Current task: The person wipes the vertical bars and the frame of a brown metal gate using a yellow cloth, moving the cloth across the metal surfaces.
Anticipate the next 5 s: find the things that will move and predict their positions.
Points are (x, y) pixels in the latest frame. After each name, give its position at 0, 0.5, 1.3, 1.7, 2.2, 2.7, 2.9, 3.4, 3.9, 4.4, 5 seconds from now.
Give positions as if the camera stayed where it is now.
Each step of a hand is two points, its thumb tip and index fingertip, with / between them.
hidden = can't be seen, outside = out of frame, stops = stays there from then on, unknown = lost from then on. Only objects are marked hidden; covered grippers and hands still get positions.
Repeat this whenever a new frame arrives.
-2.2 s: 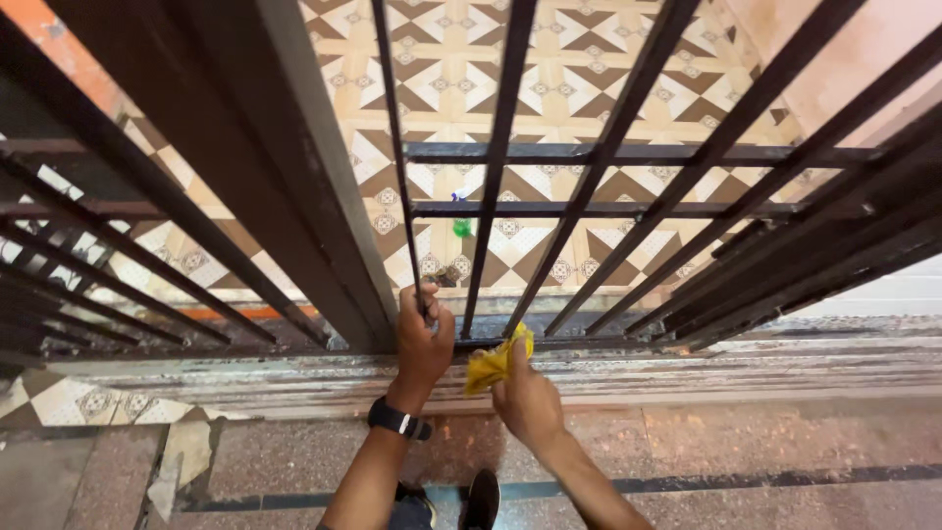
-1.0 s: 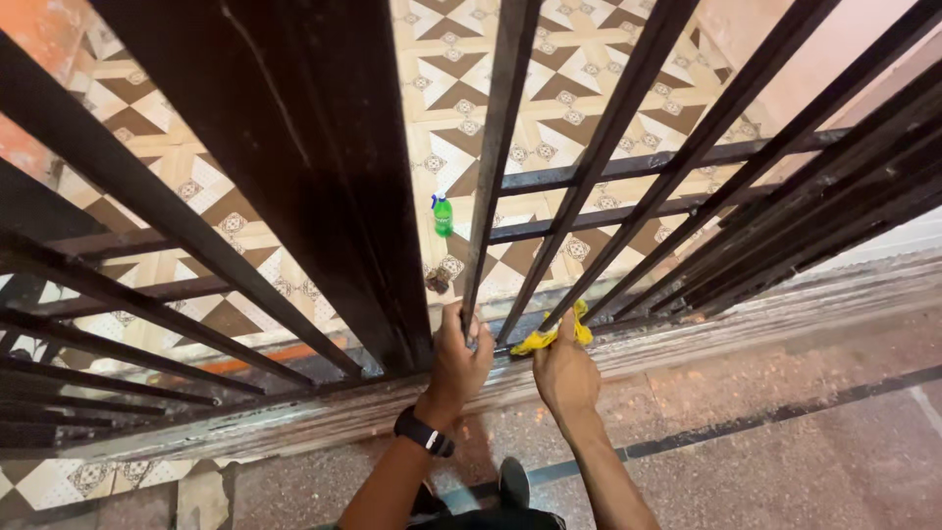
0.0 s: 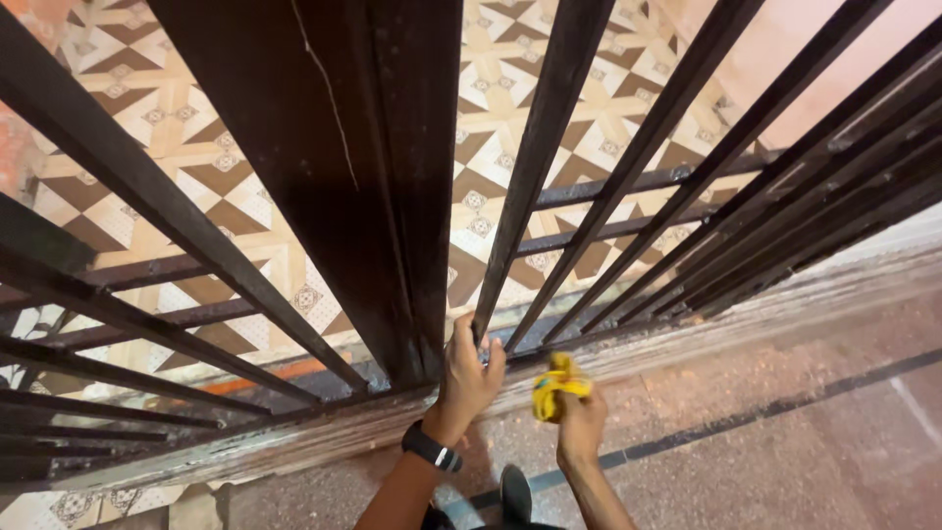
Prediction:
yellow cloth: (558, 389) (540, 356) (667, 328) (599, 326) (576, 301) (557, 324) (573, 333) (689, 271) (639, 263) (591, 273) (604, 333)
left hand: (494, 339)/(479, 313) (491, 332)/(482, 318) (502, 331)/(486, 311) (505, 333)/(491, 316) (501, 332)/(487, 317) (500, 332)/(489, 316) (500, 332)/(488, 316) (500, 331)/(489, 317) (496, 328)/(486, 316) (493, 329)/(483, 317) (503, 405)/(480, 378)
right hand: (560, 380)/(562, 358) (549, 367)/(544, 324) (658, 356)/(631, 276) (587, 353)/(586, 325) (568, 297)/(580, 276) (561, 313)/(570, 301) (582, 335)/(581, 310) (650, 274)/(701, 258) (617, 247)/(652, 238) (585, 268)/(597, 252) (598, 333)/(607, 302)

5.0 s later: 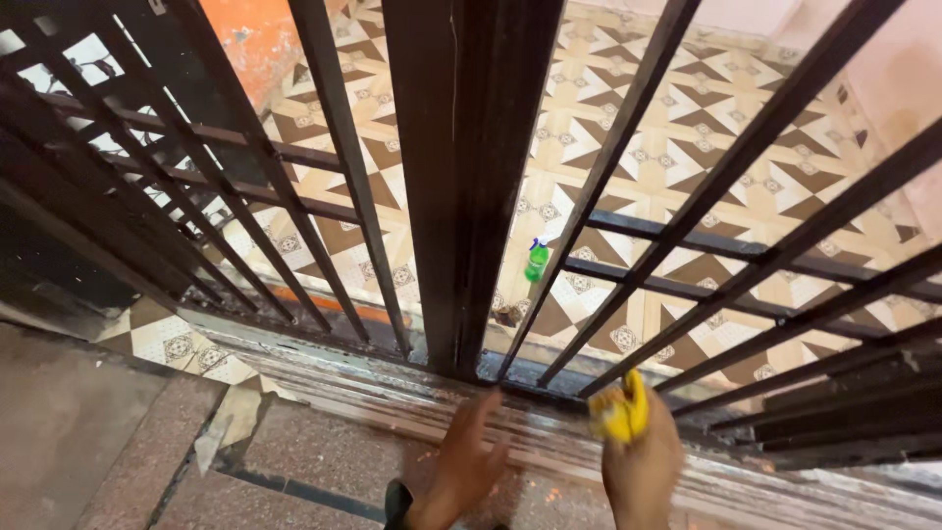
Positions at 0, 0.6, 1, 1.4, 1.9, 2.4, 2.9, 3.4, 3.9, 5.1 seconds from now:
yellow cloth: (620, 411) (555, 387) (531, 378) (462, 372) (465, 359) (444, 362) (443, 337) (353, 284) (390, 320) (435, 328)
left hand: (501, 437)/(491, 402) (455, 466)/(447, 432) (400, 366)/(348, 311) (365, 319)/(338, 260) (344, 315)/(335, 258) (342, 312)/(335, 260) (331, 308)/(329, 256) (333, 305)/(331, 251) (335, 307)/(329, 253) (385, 325)/(374, 272)
right hand: (613, 408)/(634, 382) (540, 367)/(564, 356) (517, 365)/(531, 352) (463, 360)/(476, 352) (480, 337)/(487, 331) (455, 359)/(464, 343) (478, 330)/(470, 322) (366, 263)/(399, 252) (401, 304)/(411, 291) (438, 307)/(462, 286)

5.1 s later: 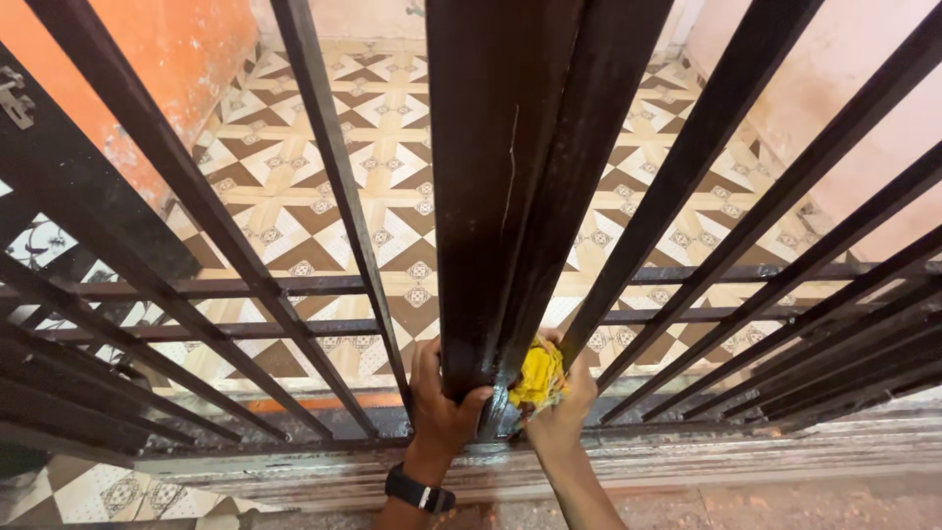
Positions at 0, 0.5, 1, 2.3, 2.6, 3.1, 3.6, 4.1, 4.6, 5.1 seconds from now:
yellow cloth: (537, 375) (577, 432) (578, 359) (683, 360) (661, 352) (710, 343) (674, 341) (665, 358) (663, 349) (668, 335)
left hand: (495, 389)/(451, 336) (491, 379)/(446, 329) (488, 374)/(443, 329) (478, 380)/(423, 324) (476, 379)/(428, 330) (482, 384)/(438, 334) (477, 385)/(439, 335) (483, 384)/(439, 332) (479, 383)/(434, 330) (568, 412)/(581, 419)
right hand: (531, 354)/(552, 327) (560, 432)/(558, 393) (565, 330)/(612, 301) (658, 330)/(713, 311) (651, 321)/(684, 294) (684, 309)/(721, 291) (683, 318)/(702, 288) (633, 329)/(655, 284) (632, 349)/(637, 289) (623, 341)/(654, 277)

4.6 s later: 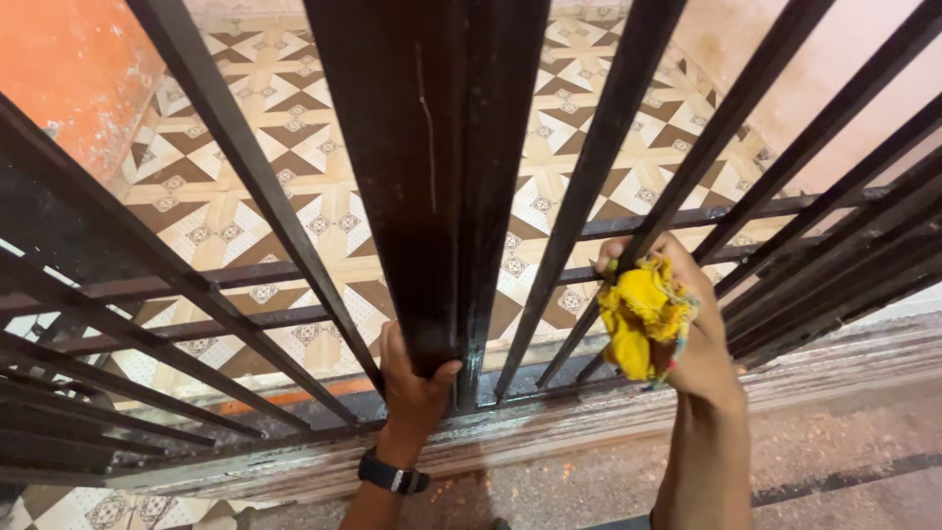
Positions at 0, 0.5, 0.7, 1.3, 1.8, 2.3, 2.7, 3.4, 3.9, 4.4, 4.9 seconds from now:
yellow cloth: (645, 317) (647, 302) (646, 295) (647, 306) (765, 255) (824, 255) (802, 262) (805, 307) (833, 260) (815, 299) (911, 263)
left hand: (463, 368)/(412, 319) (556, 388)/(570, 396) (602, 287)/(552, 227) (591, 255)/(576, 263) (606, 252)/(594, 263) (607, 255)/(597, 264) (603, 256)/(592, 263) (598, 253)/(587, 262) (586, 254)/(580, 263) (591, 247)/(576, 253) (585, 249)/(574, 251)
right hand: (614, 319)/(614, 258) (604, 312)/(630, 244) (615, 285)/(630, 242) (623, 285)/(642, 237) (758, 254)/(804, 203) (830, 243)/(882, 211) (795, 272)/(865, 221) (756, 296)/(818, 267) (836, 265)/(881, 225) (785, 302)/(832, 263) (881, 260)/(931, 246)

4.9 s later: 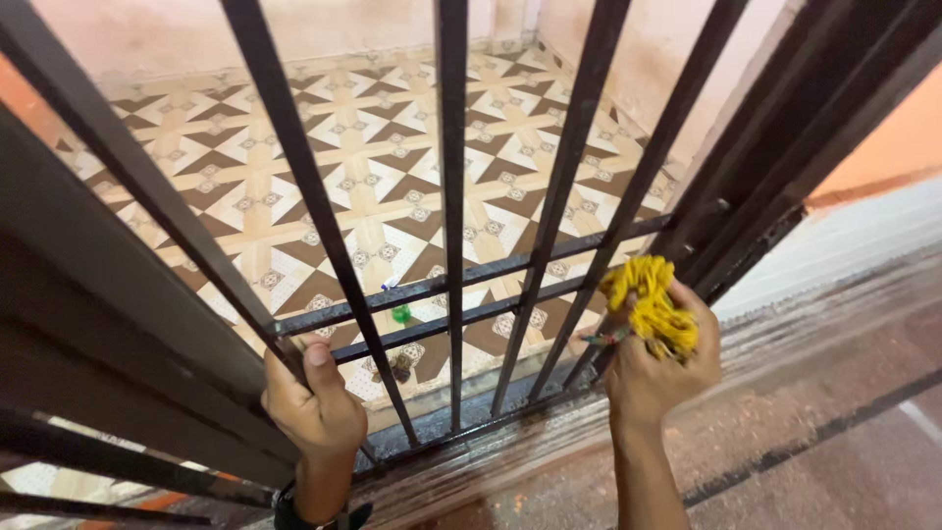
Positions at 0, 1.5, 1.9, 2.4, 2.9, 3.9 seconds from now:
yellow cloth: (649, 303) (759, 243) (747, 256) (662, 268) (593, 283) (522, 312)
right hand: (628, 302)/(660, 286) (750, 247)/(771, 247) (717, 240)/(744, 230) (669, 269)/(677, 237) (595, 275)/(625, 257) (501, 306)/(529, 283)

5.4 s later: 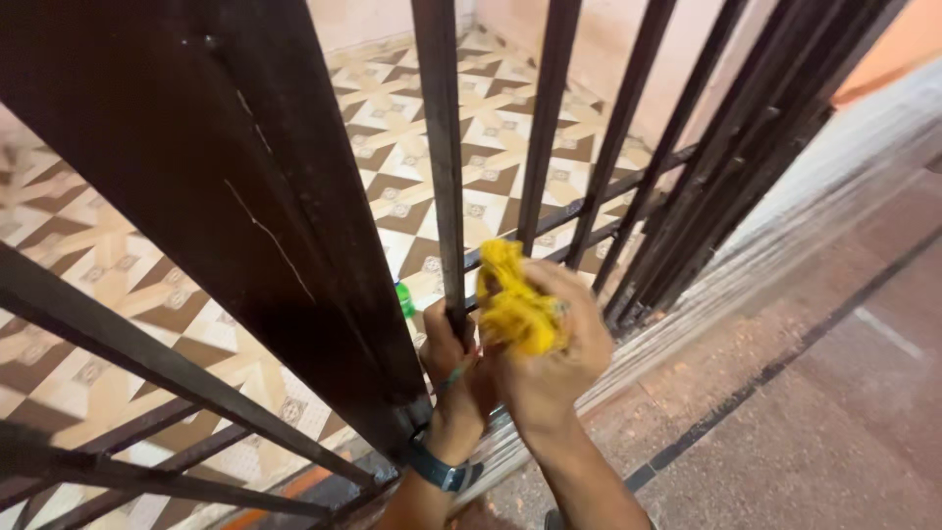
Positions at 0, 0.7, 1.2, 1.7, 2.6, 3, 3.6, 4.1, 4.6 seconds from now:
yellow cloth: (515, 302) (579, 291) (493, 343) (552, 307) (645, 251) (671, 239) (668, 235) (716, 210) (755, 195)
left hand: (502, 311)/(465, 307) (488, 327)/(470, 320) (495, 336)/(468, 324) (480, 327)/(462, 314) (486, 313)/(468, 310) (480, 315)/(463, 313) (473, 310)/(458, 313) (473, 311)/(458, 313) (463, 316)/(451, 319)
right hand: (492, 295)/(517, 264) (563, 283)/(584, 265) (495, 333)/(506, 296) (556, 313)/(567, 273) (645, 252)/(659, 227) (672, 218)/(683, 207) (661, 217)/(676, 218) (727, 202)/(733, 204) (760, 183)/(768, 187)

